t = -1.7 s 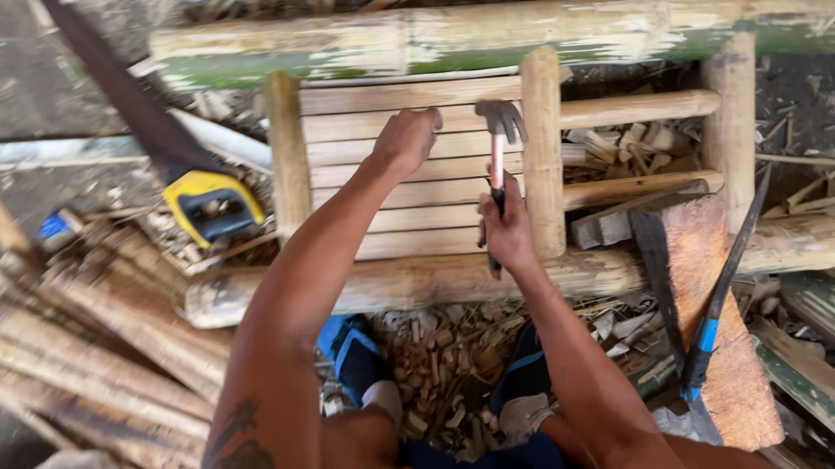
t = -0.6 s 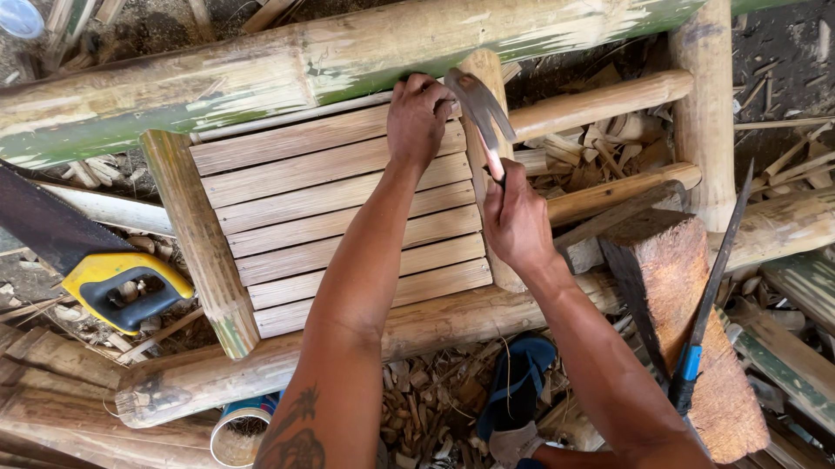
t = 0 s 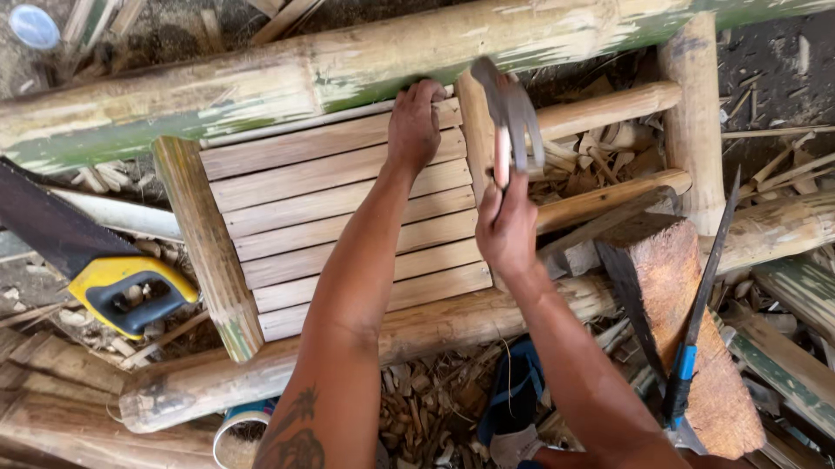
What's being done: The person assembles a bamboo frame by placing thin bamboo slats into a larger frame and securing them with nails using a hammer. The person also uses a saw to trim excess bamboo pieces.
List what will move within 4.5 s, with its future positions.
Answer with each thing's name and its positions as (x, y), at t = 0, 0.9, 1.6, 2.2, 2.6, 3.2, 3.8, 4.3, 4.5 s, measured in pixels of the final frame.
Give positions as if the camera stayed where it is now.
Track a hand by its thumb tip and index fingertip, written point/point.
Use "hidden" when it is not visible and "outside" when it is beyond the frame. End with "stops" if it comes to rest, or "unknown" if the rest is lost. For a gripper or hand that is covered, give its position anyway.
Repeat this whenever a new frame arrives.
claw hammer: (502, 156) (461, 185) (261, 351) (262, 324) (240, 232) (213, 192) (221, 192) (238, 222) (252, 206)
left hand: (430, 109)/(440, 92) (386, 157)/(401, 106) (255, 416)/(257, 413) (207, 362)/(211, 358) (166, 187)/(172, 184) (187, 177)/(182, 167) (271, 203)/(230, 161) (269, 207)/(233, 166) (273, 210)/(248, 176)
right hand: (489, 178)/(506, 155) (453, 208)/(456, 206) (263, 373)/(275, 358) (267, 350)/(280, 337) (244, 262)/(245, 249) (223, 220)/(227, 211) (222, 230)/(231, 215) (226, 257)/(239, 236) (236, 225)/(242, 202)

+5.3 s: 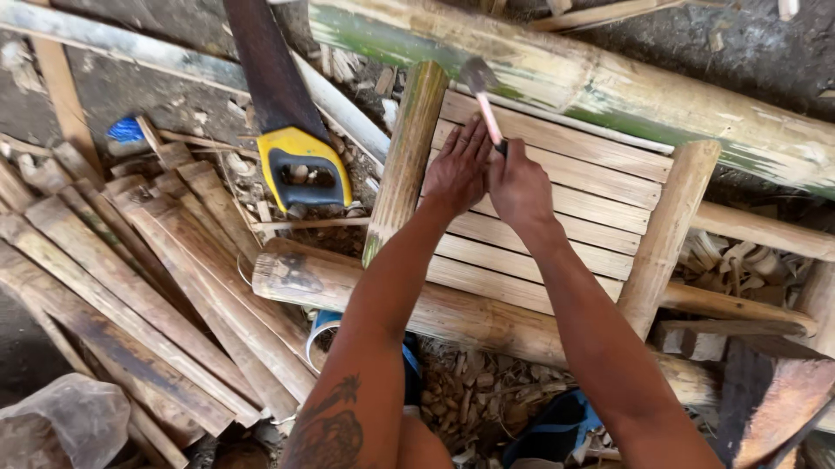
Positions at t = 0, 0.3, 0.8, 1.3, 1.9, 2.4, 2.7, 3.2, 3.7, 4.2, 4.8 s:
claw hammer: (493, 128) (541, 216) (531, 241) stops
bamboo slat: hidden hidden hidden (178, 334) (194, 308) (123, 317) (143, 322) (156, 321) stops
bamboo slat: hidden hidden hidden (162, 416) (162, 416) (162, 416) (162, 416) (162, 416) (162, 416) (163, 398) (178, 360)
left hand: (488, 164)/(490, 125) (465, 199)/(467, 162) (412, 300)/(412, 280) (300, 370)/(302, 359) (270, 357)/(249, 346) (227, 364)/(222, 364) (257, 356)/(260, 342) (320, 369)/(262, 359) (313, 358)/(279, 351) (306, 367)/(280, 358) (304, 356)/(297, 347)
right hand: (496, 156)/(506, 153) (541, 253)/(551, 245) (419, 326)/(417, 313) (362, 377)/(357, 362) (367, 383)/(361, 367) (363, 382)/(360, 365) (358, 386)/(354, 371) (349, 397)/(345, 380) (348, 395)/(340, 380) (349, 389)/(341, 375) (353, 371)/(350, 360)

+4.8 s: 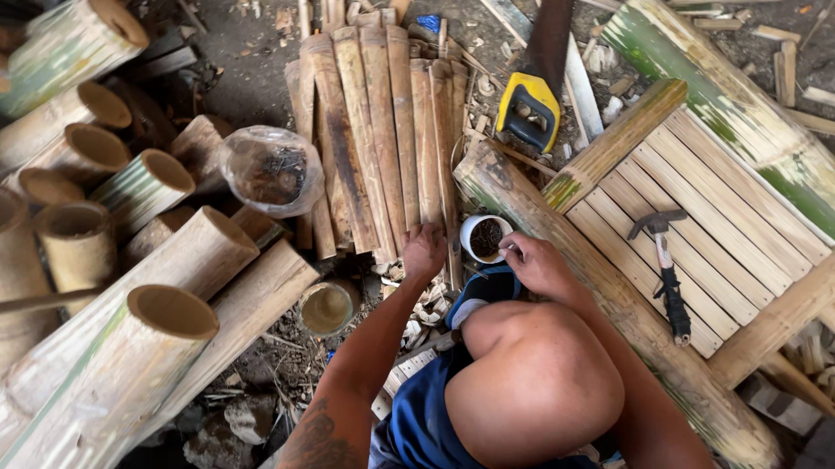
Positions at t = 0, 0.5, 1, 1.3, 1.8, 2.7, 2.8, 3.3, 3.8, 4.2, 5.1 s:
bamboo slat: hidden hidden hidden hidden hidden hidden hidden hidden hidden (357, 155) (772, 280)
bamboo slat: (427, 150) (415, 145) (435, 145) (586, 153) (432, 132) (408, 138) (408, 138) (408, 138) (408, 138) (408, 138) hidden
bamboo slat: (382, 130) (382, 130) (382, 130) (382, 130) (382, 130) (364, 143) (361, 144) (384, 152) (399, 113) stops
left hand: (443, 235)/(440, 227) (433, 239)/(423, 228) (440, 215)/(451, 205) (495, 246)/(491, 222) (422, 209)/(402, 195) (417, 251)/(405, 223) (397, 243)/(378, 218) (429, 260)/(409, 236) (391, 232)/(370, 225) (359, 225)/(359, 223) (702, 258)/(748, 234)
right hand: (504, 251)/(504, 243) (489, 252)/(489, 244) (522, 259)/(523, 250) (536, 262)/(534, 255) (521, 255)/(519, 251) (415, 244)/(400, 217) (419, 245)/(401, 222) (420, 245)/(397, 214) (437, 244)/(401, 228) (432, 248)/(411, 223) (745, 263)/(728, 263)

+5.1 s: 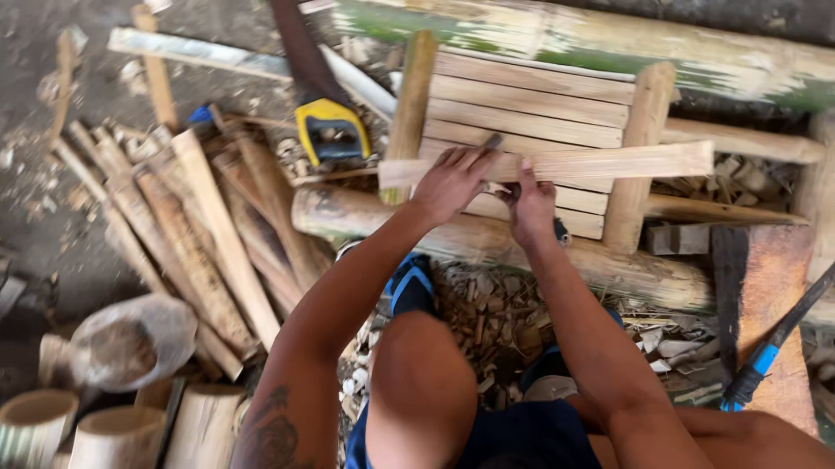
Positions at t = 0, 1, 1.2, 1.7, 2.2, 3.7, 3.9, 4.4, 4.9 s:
machete with blue handle: (799, 313) (799, 313) (799, 313) (799, 313) (799, 313) (775, 311) (816, 322) (787, 298) outside
wooden chopping block: (767, 313) (767, 313) (767, 313) (767, 313) (822, 367) (829, 395) stops
bamboo slat: (548, 164) (562, 94) (560, 94) (555, 93) (598, 119) (688, 295) (713, 320) (724, 338) (833, 329)
left hand: (487, 187)/(496, 148) (624, 112)/(633, 86) (630, 119)/(634, 87) (627, 121)/(612, 93) (673, 152)/(670, 121) (675, 304)/(706, 269) (671, 332)/(665, 316) (676, 352)/(669, 339) (686, 340)/(705, 328)
right hand: (527, 163)/(522, 168) (588, 120)/(588, 115) (582, 134)/(583, 127) (591, 149)/(583, 156) (776, 265)/(791, 256) (740, 371)/(762, 374) (769, 364)/(775, 366) (765, 351)/(781, 361) (811, 364)/(824, 374)

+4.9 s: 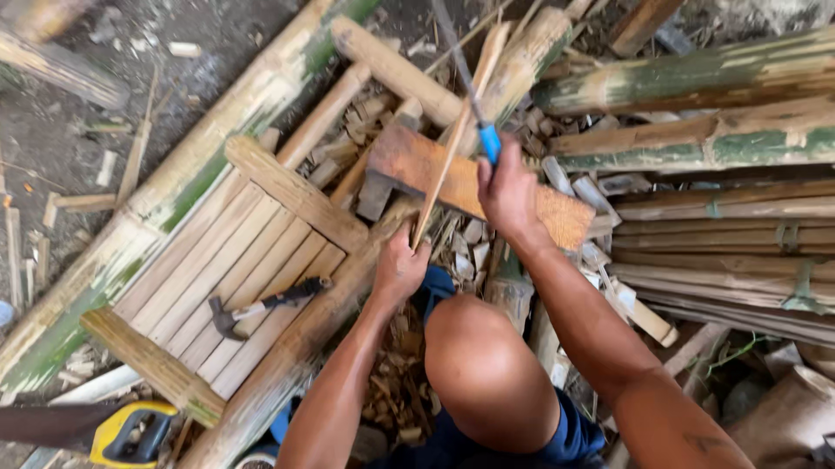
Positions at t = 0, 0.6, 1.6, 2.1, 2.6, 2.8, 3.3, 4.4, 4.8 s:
machete with blue handle: (470, 91) (468, 125) (454, 126) (576, 82) (556, 83) (565, 76) (563, 74) (482, 90) (597, 88)
bamboo slat: (457, 137) (454, 169) (387, 176) (459, 119) (493, 125) (494, 124) (489, 127) (489, 145) (608, 133)
left hand: (423, 245)/(422, 223) (421, 253)/(424, 237) (358, 184)/(414, 178) (476, 140)/(474, 118) (493, 159)/(482, 134) (494, 157)/(484, 133) (490, 156)/(491, 128) (474, 182)/(445, 146) (530, 164)/(516, 164)
right hand: (478, 166)/(493, 158) (478, 186)/(494, 180) (478, 199)/(484, 178) (572, 203)/(597, 142) (590, 228)/(612, 139) (599, 230)/(611, 136) (596, 221)/(607, 146) (535, 189)/(552, 165) (599, 208)/(623, 170)

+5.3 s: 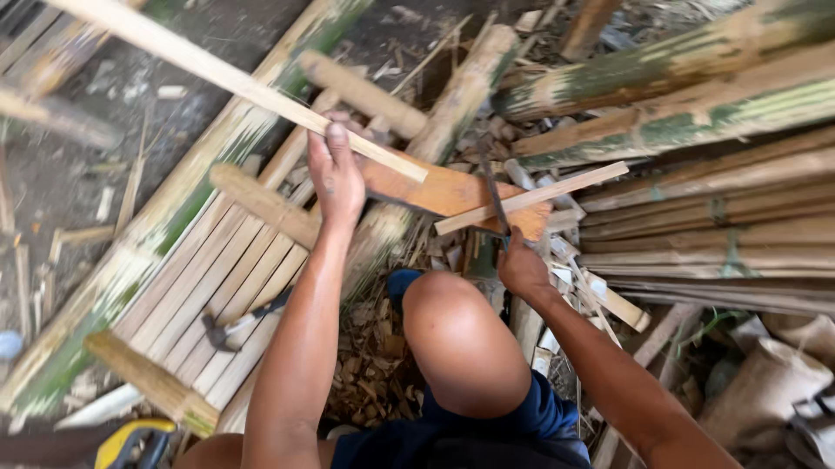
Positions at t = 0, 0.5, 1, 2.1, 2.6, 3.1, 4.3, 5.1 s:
machete with blue handle: (493, 193) (411, 171) (454, 214) stops
wooden chopping block: (450, 193) (430, 197) (433, 187) stops
bamboo slat: (248, 89) (196, 248) (154, 281) (148, 277) stops
thin split bamboo strip: (532, 198) (516, 211) hidden hidden hidden hidden hidden hidden
left hand: (342, 128)/(345, 118) (220, 233)/(213, 230) (170, 261)/(172, 267) (131, 315)/(125, 309) (124, 311)/(128, 302) (129, 304)/(123, 292) (150, 309)/(110, 309) (153, 310)/(113, 310)
right hand: (504, 253)/(522, 227) (425, 228)/(432, 198) (235, 247)/(213, 226) (191, 244)/(183, 217) (193, 241)/(181, 218) (196, 240)/(182, 219) (198, 238)/(188, 216) (195, 245)/(184, 217)

